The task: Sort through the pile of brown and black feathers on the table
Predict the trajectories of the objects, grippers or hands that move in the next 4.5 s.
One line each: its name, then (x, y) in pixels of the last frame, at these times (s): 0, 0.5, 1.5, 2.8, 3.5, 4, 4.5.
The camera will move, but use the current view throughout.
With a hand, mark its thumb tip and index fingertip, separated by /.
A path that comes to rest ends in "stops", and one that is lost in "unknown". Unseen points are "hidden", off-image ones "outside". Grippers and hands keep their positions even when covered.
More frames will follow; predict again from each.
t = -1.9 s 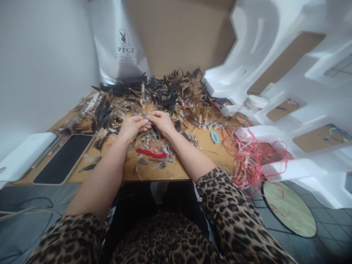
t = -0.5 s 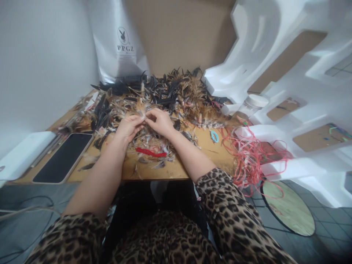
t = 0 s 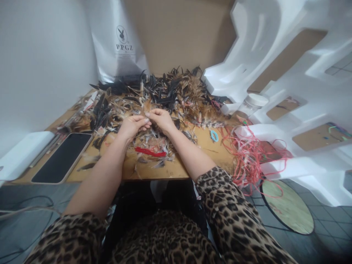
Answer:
bunch of brown feathers: (147, 108) (140, 104) (143, 109) (148, 108) (138, 104) (144, 108) (137, 104)
left hand: (149, 121)/(149, 122) (141, 114)/(140, 116) (146, 118)/(146, 117) (147, 119)/(147, 120) (140, 114)/(139, 116) (145, 120)/(145, 119) (140, 115)/(138, 115)
right hand: (145, 114)/(148, 116) (151, 127)/(156, 128) (148, 112)/(148, 114) (146, 112)/(148, 116) (152, 126)/(150, 127) (152, 114)/(150, 113) (152, 109)/(151, 111)

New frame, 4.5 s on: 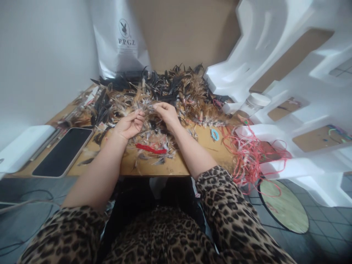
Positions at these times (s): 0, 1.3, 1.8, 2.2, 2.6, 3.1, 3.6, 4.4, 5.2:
bunch of brown feathers: (139, 100) (149, 104) (140, 99) (138, 98) (147, 103) (145, 102) (147, 104) (148, 103) (134, 97)
left hand: (141, 112)/(139, 112) (148, 116)/(148, 117) (142, 110)/(141, 113) (141, 110)/(140, 111) (145, 116)/(147, 114) (146, 115)/(146, 114) (147, 114)/(147, 114) (148, 115)/(147, 117) (138, 108)/(137, 111)
right hand: (153, 106)/(153, 107) (149, 111)/(151, 114) (147, 128)/(151, 130) (150, 122)/(150, 123) (154, 103)/(156, 107) (153, 103)/(153, 108) (148, 109)/(152, 113) (147, 111)/(149, 113) (151, 130)/(150, 131)

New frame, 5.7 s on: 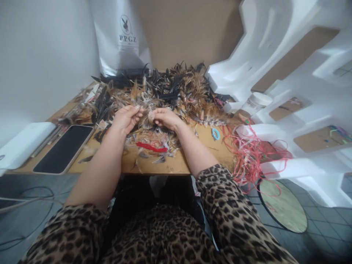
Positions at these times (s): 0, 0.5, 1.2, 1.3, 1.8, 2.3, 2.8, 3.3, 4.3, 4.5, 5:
bunch of brown feathers: (135, 95) (146, 101) (133, 95) (135, 94) (144, 99) (143, 97) (145, 100) stops
left hand: (140, 107)/(139, 109) (146, 114)/(147, 114) (140, 107)/(137, 109) (141, 109)/(139, 110) (147, 113)/(145, 113) (145, 113)/(147, 111) (147, 114)/(147, 113) (146, 115)/(143, 116) (147, 113)/(146, 115) stops
right hand: (151, 117)/(152, 116) (151, 109)/(154, 110) (155, 109)/(156, 110) (154, 109)/(156, 110) (151, 107)/(154, 109) (151, 108)/(152, 110) (153, 104)/(154, 107) (155, 105)/(156, 115) (149, 106)/(153, 109) (148, 107)/(152, 110) (147, 109)/(150, 110)

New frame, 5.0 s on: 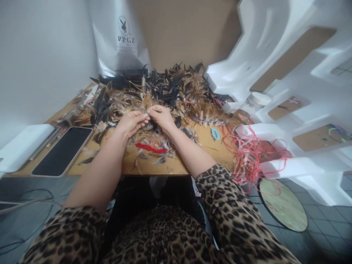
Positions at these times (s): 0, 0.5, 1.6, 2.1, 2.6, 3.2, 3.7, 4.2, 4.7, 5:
bunch of brown feathers: (147, 103) (149, 103) (121, 95) (133, 97) (139, 103) (143, 103) (146, 103) (147, 102) (143, 102) (149, 104)
left hand: (148, 116)/(148, 117) (150, 117)/(150, 118) (131, 104)/(129, 107) (139, 110)/(138, 111) (144, 115)/(143, 114) (147, 116)/(147, 115) (149, 116)/(147, 116) (149, 114)/(148, 116) (146, 113)/(145, 115) (149, 116)/(149, 117)
right hand: (147, 110)/(149, 111) (148, 110)/(153, 114) (152, 117)/(149, 113) (153, 112)/(151, 112) (156, 109)/(153, 108) (155, 110)/(151, 109) (155, 110)/(151, 110) (150, 107)/(151, 114) stops

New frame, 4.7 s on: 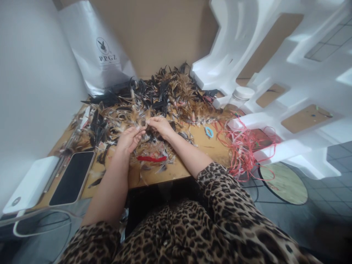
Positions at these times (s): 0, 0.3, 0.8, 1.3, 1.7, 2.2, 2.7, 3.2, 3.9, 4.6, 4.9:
bunch of brown feathers: (136, 118) (142, 119) (142, 119) (142, 119) (143, 120) (145, 120) (110, 110) (110, 117) (126, 122) (129, 123) (131, 123)
left hand: (141, 128)/(140, 129) (144, 130)/(144, 130) (145, 129)/(144, 131) (146, 131)/(145, 132) (146, 131)/(147, 133) (147, 133)/(148, 134) (122, 120)/(123, 121) (121, 126)/(121, 127) (133, 132)/(132, 132) (136, 132)/(137, 133) (138, 133)/(138, 133)
right hand: (146, 121)/(148, 124) (145, 124)/(146, 125) (143, 125)/(144, 126) (144, 126)/(146, 127) (142, 129)/(145, 129) (143, 128)/(145, 128) (150, 121)/(150, 122) (150, 124)/(147, 124) (142, 121)/(145, 121) (137, 123)/(139, 126) (137, 125)/(142, 128)

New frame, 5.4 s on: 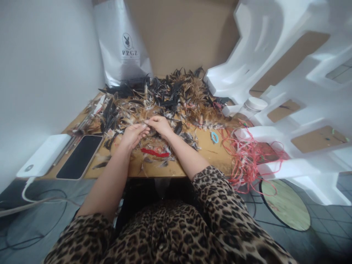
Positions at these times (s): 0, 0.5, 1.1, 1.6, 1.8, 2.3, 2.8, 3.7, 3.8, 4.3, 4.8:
bunch of brown feathers: (144, 116) (136, 114) (136, 112) (139, 115) (140, 115) (142, 115) (149, 119) (148, 116) (146, 116) (132, 111) (129, 110)
left hand: (147, 126)/(147, 127) (141, 122)/(141, 124) (140, 122)/(140, 122) (142, 126)/(143, 124) (142, 126)/(143, 124) (144, 126)/(145, 126) (150, 129)/(149, 131) (148, 128)/(148, 129) (146, 126)/(146, 128) (137, 121)/(138, 122) (136, 120)/(135, 122)
right hand: (145, 121)/(148, 124) (156, 118)/(155, 118) (152, 122)/(150, 122) (150, 121)/(147, 120) (148, 123)/(146, 122) (150, 118)/(149, 120) (148, 125)/(153, 125) (146, 121)/(149, 123) (147, 120)/(148, 122) (148, 129)/(143, 126) (151, 118)/(151, 119)

